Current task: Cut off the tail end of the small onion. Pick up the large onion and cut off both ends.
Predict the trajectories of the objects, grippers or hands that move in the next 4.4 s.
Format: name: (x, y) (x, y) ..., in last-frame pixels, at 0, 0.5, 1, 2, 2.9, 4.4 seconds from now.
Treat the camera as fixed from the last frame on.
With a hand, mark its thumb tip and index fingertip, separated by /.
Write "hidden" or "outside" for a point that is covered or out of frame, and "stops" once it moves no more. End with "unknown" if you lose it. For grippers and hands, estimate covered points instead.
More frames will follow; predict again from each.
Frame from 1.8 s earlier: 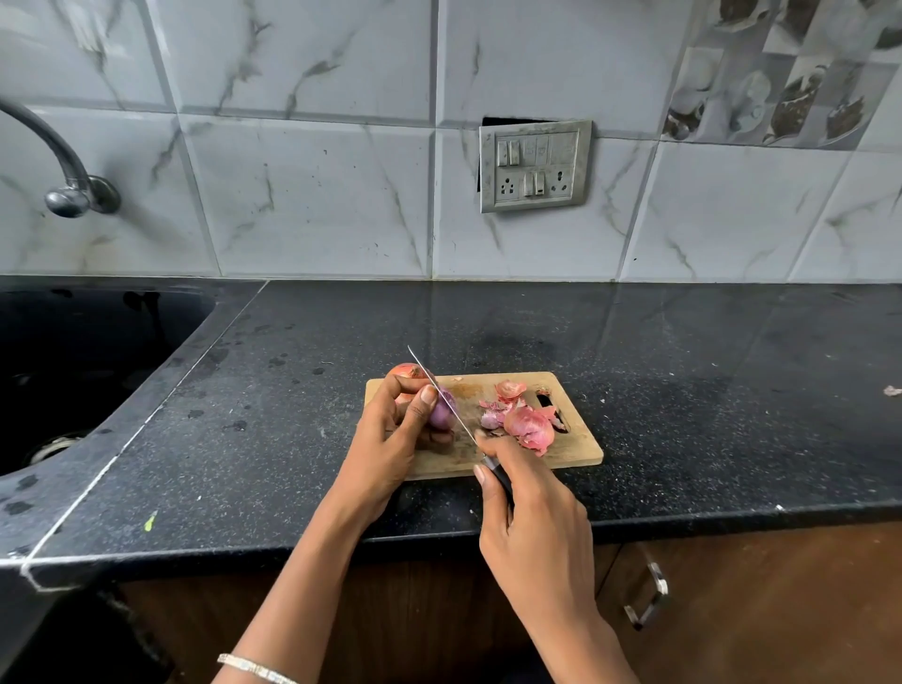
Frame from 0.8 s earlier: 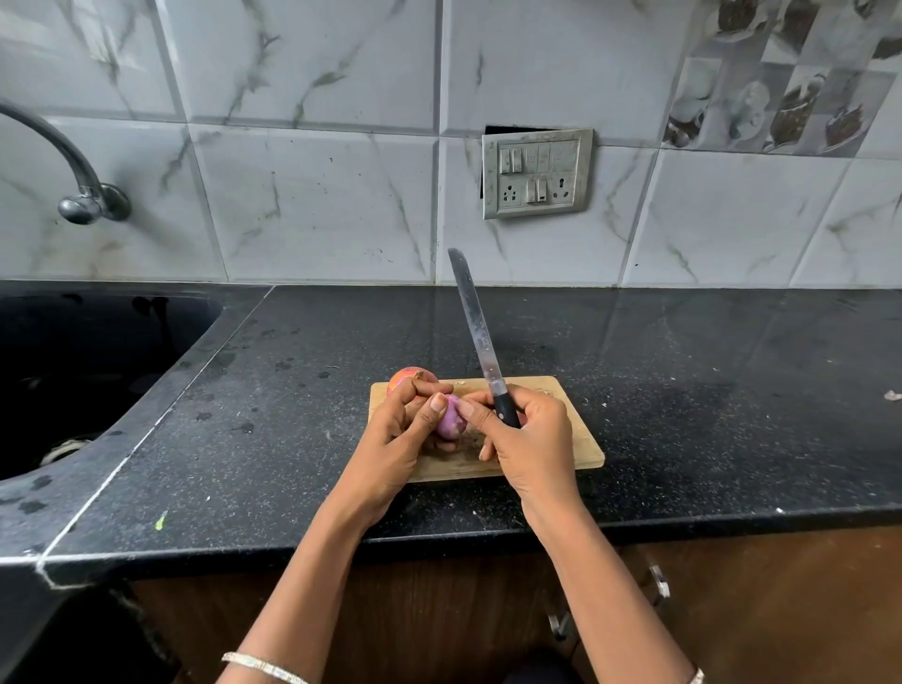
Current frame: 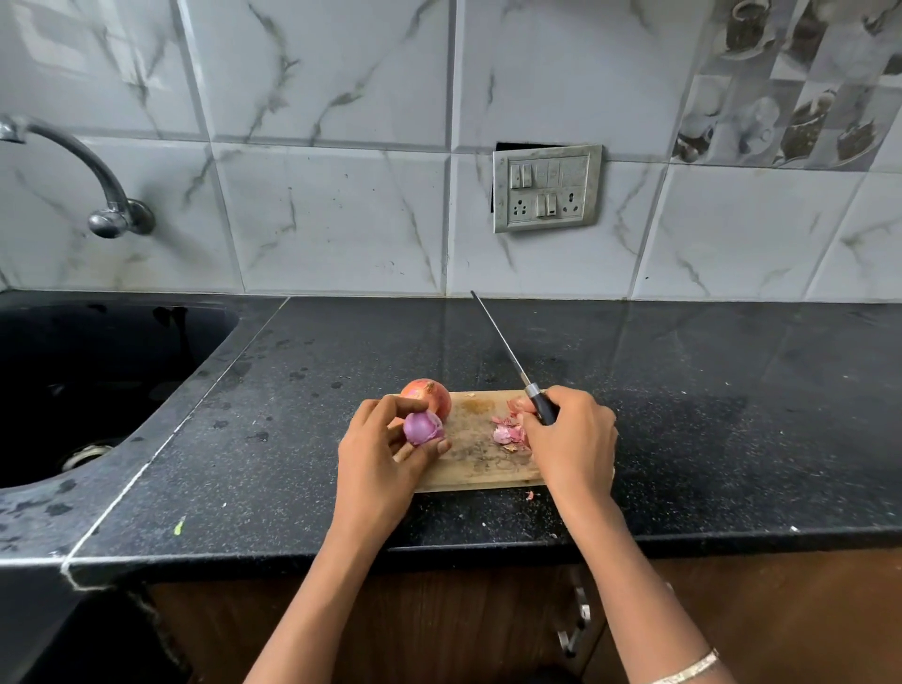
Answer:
black-handled kitchen knife: (524, 378) (471, 382) (507, 365) (548, 400) (549, 417) (533, 410)
small peeled purple onion: (421, 427) (404, 444) stops
large red-brown onion: (426, 401) (426, 401) (425, 399) (505, 404) stops
pile of pink onion peels: (516, 430) (516, 430) (578, 422) (639, 423) stops
left hand: (447, 443)/(427, 411) (427, 442)/(398, 413) (443, 415)/(412, 372) (514, 426)/(508, 375) (521, 416)/(509, 374) (524, 417)/(507, 376)
right hand: (525, 409)/(533, 416) (445, 402)/(444, 400) (487, 378)/(481, 381) (550, 430)/(558, 435) (551, 427)/(542, 376) (544, 431)/(534, 377)

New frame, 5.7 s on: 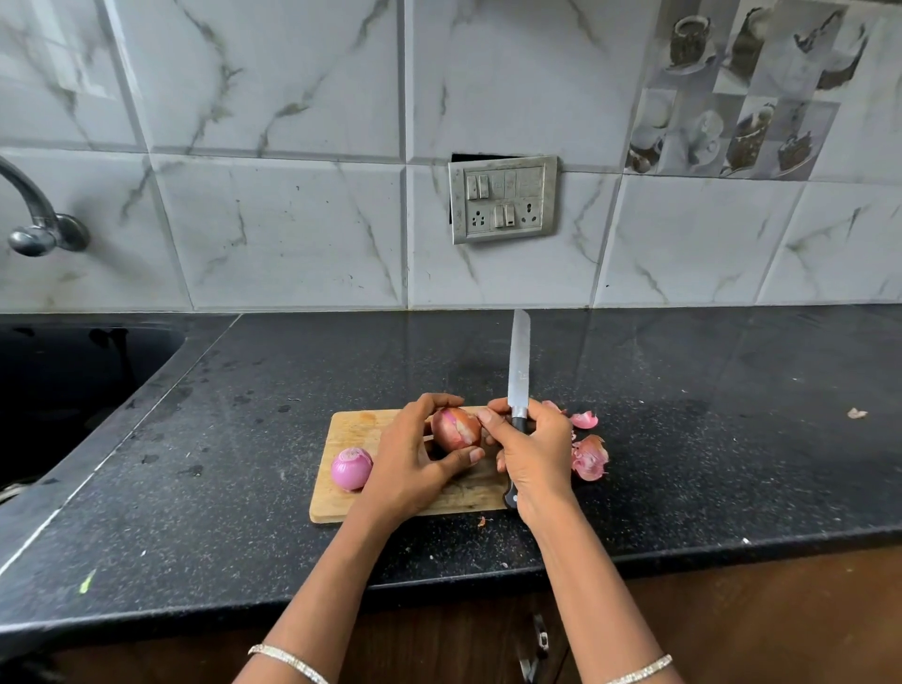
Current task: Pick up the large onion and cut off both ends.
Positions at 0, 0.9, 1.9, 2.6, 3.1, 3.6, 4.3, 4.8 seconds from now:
black-handled kitchen knife: (517, 408) (560, 407) (509, 419) (515, 442) (482, 446) (482, 446) (492, 447) (496, 437)
left hand: (483, 452)/(462, 404) (481, 449)/(456, 409) (464, 419)/(454, 398) (445, 410)/(459, 392) (465, 439)/(442, 403) (462, 432)/(445, 406) stops
right hand: (483, 412)/(490, 411) (522, 413)/(530, 398) (476, 418)/(473, 414) (514, 420)/(501, 456) (479, 446)/(478, 445) (477, 444)/(476, 440) (489, 445)/(480, 428) (495, 441)/(490, 424)

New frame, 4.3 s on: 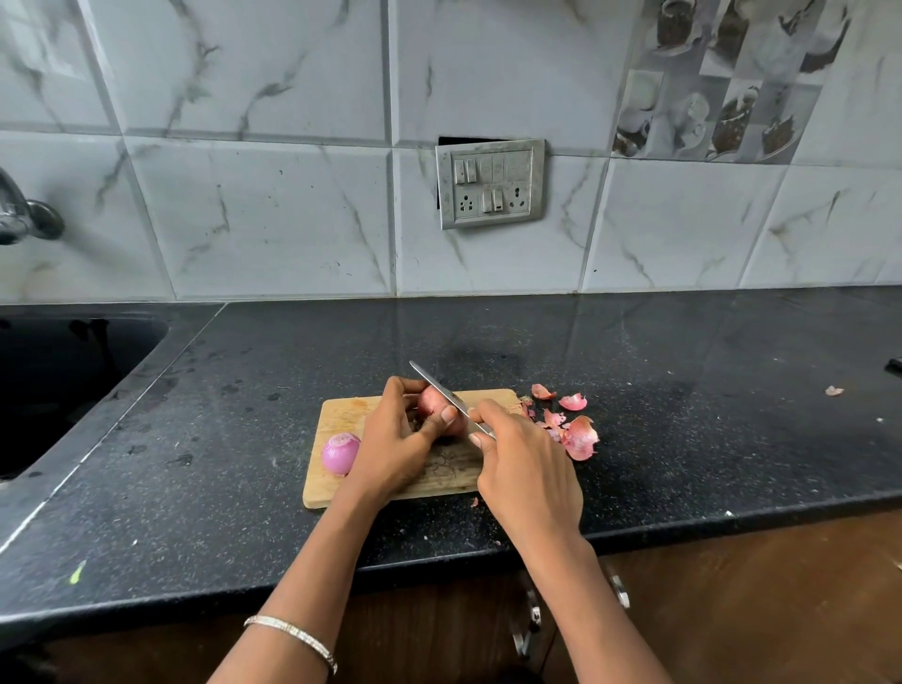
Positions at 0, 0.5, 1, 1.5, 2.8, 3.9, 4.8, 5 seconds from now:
black-handled kitchen knife: (483, 429) (488, 420) (489, 432) (482, 444) (473, 442) (464, 450) (459, 441) (457, 454)
left hand: (456, 410)/(428, 393) (456, 414)/(431, 389) (464, 444)/(436, 391) (466, 439)/(442, 390) (457, 442)/(444, 390) (452, 443)/(443, 395) (435, 441)/(452, 412) (442, 440)/(446, 416)
right hand: (481, 427)/(472, 410) (487, 423)/(481, 407) (494, 419)/(475, 379) (479, 425)/(468, 390) (469, 419)/(459, 395) (464, 428)/(454, 401) (460, 424)/(448, 409) (460, 433)/(445, 416)

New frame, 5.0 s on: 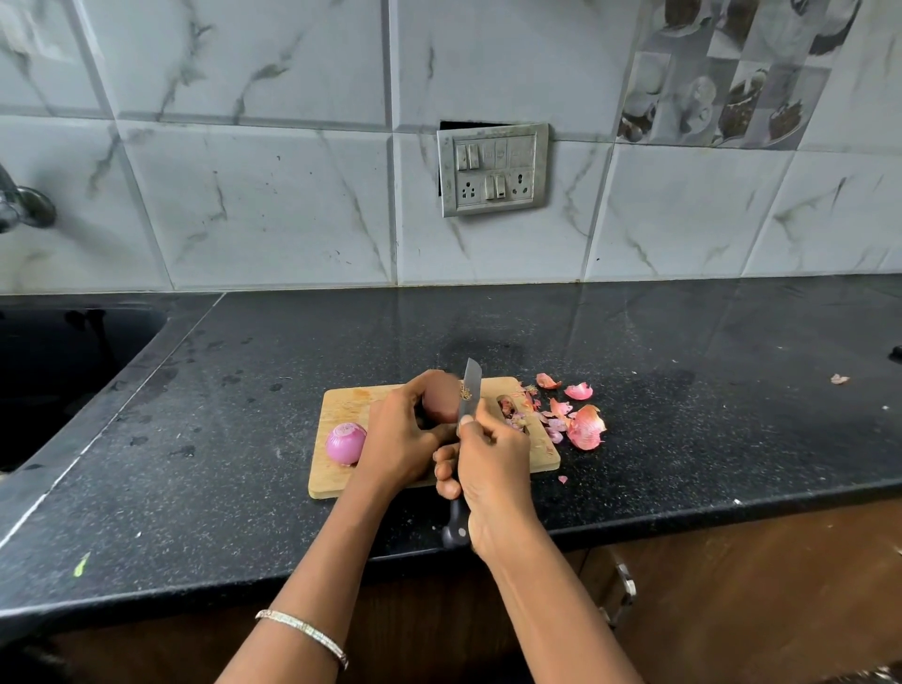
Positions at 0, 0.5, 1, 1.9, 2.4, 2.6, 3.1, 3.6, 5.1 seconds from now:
black-handled kitchen knife: (464, 444) (464, 433) (463, 428) (472, 433) (491, 397) (498, 410) (486, 415) (473, 400) (478, 407)
left hand: (448, 430)/(452, 406) (447, 429)/(455, 404) (434, 433)/(454, 413) (470, 429)/(461, 387) (457, 413)/(454, 376) (440, 380)/(443, 373) (445, 371)/(448, 399) (456, 381)/(460, 386) (452, 381)/(460, 389)
right hand: (467, 423)/(451, 406) (466, 412)/(450, 397) (466, 411)/(453, 387) (473, 416)/(475, 373) (495, 399)/(486, 382) (496, 408)/(497, 412) (482, 408)/(485, 412) (479, 404)/(473, 402) (491, 427)/(480, 425)

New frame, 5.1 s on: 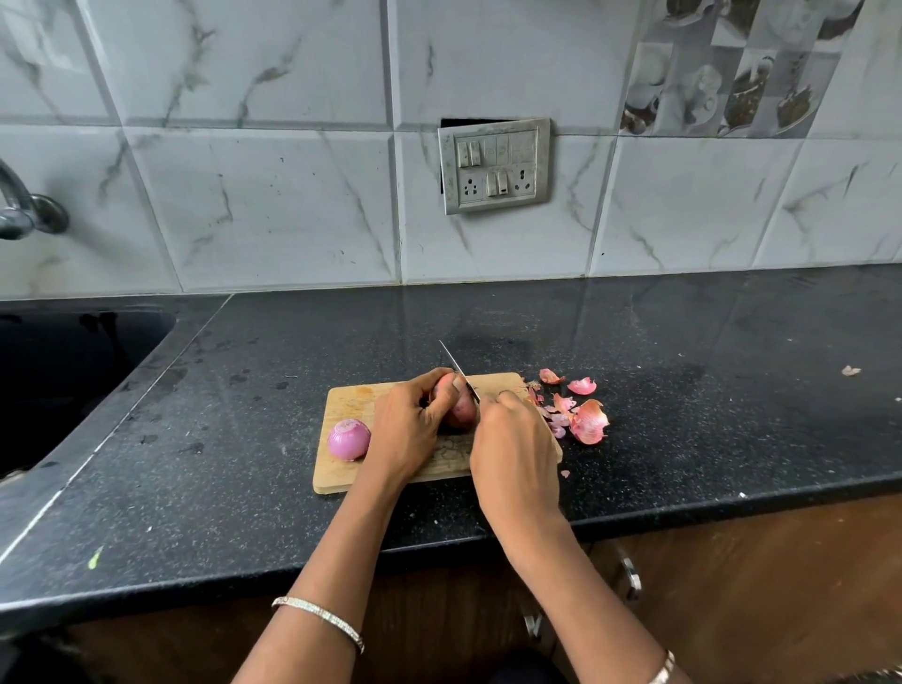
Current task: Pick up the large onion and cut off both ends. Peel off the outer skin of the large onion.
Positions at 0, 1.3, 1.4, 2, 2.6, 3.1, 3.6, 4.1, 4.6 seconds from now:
black-handled kitchen knife: (479, 402) (491, 408) (490, 410) (495, 411) (504, 384) (503, 395) stops
large red-brown onion: (455, 402) (452, 403) (452, 404) (451, 405) (443, 399) (437, 397) (447, 397) stops
left hand: (453, 377)/(461, 385) (449, 376)/(456, 372) (451, 377)/(457, 372) (450, 378)/(452, 378) (434, 374)/(446, 366) (455, 378)/(440, 363) (471, 423)/(449, 366) (477, 425)/(453, 369) (467, 424)/(453, 367)
right hand: (493, 422)/(481, 421) (493, 408)/(486, 423) (495, 410)/(484, 418) (510, 418)/(502, 424) (503, 383)/(508, 396) (494, 388)/(506, 386) (453, 391)/(458, 360) (451, 398)/(457, 365) (457, 403)/(458, 366)

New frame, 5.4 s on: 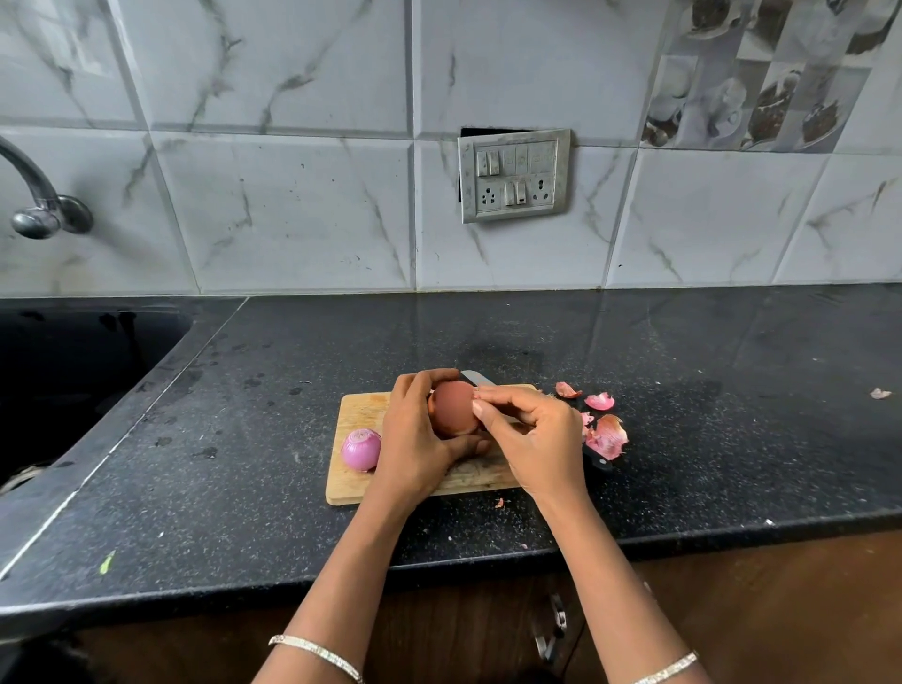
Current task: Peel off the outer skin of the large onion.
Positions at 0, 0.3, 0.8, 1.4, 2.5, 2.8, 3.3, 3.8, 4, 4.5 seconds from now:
left hand: (490, 439)/(458, 371) (498, 444)/(462, 375) (478, 442)/(452, 380) (478, 452)/(465, 383) (452, 459)/(472, 385) (471, 446)/(468, 383) (483, 456)/(469, 388) (483, 456)/(458, 394) (476, 456)/(454, 393) (482, 454)/(464, 387)
right hand: (481, 406)/(479, 390) (494, 402)/(492, 403) (471, 406)/(472, 386) (487, 394)/(482, 394) (499, 406)/(488, 394) (507, 397)/(500, 390) (511, 403)/(512, 372) (476, 415)/(471, 374) (481, 414)/(473, 375) (475, 417)/(463, 397)

